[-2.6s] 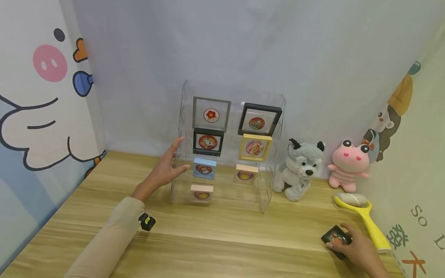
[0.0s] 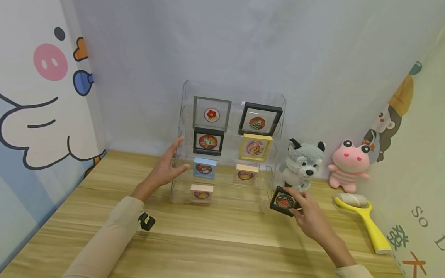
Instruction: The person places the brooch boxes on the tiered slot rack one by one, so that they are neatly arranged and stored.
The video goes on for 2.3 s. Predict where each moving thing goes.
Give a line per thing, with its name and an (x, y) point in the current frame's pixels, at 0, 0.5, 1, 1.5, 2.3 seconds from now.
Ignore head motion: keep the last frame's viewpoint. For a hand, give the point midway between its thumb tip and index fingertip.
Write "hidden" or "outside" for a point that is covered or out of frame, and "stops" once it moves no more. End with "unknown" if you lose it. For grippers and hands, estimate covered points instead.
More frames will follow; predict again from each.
small black brooch box: (284, 202) (257, 193) (242, 192) (240, 195) hidden
right hand: (280, 195) (254, 187) (240, 186) (239, 189) unknown

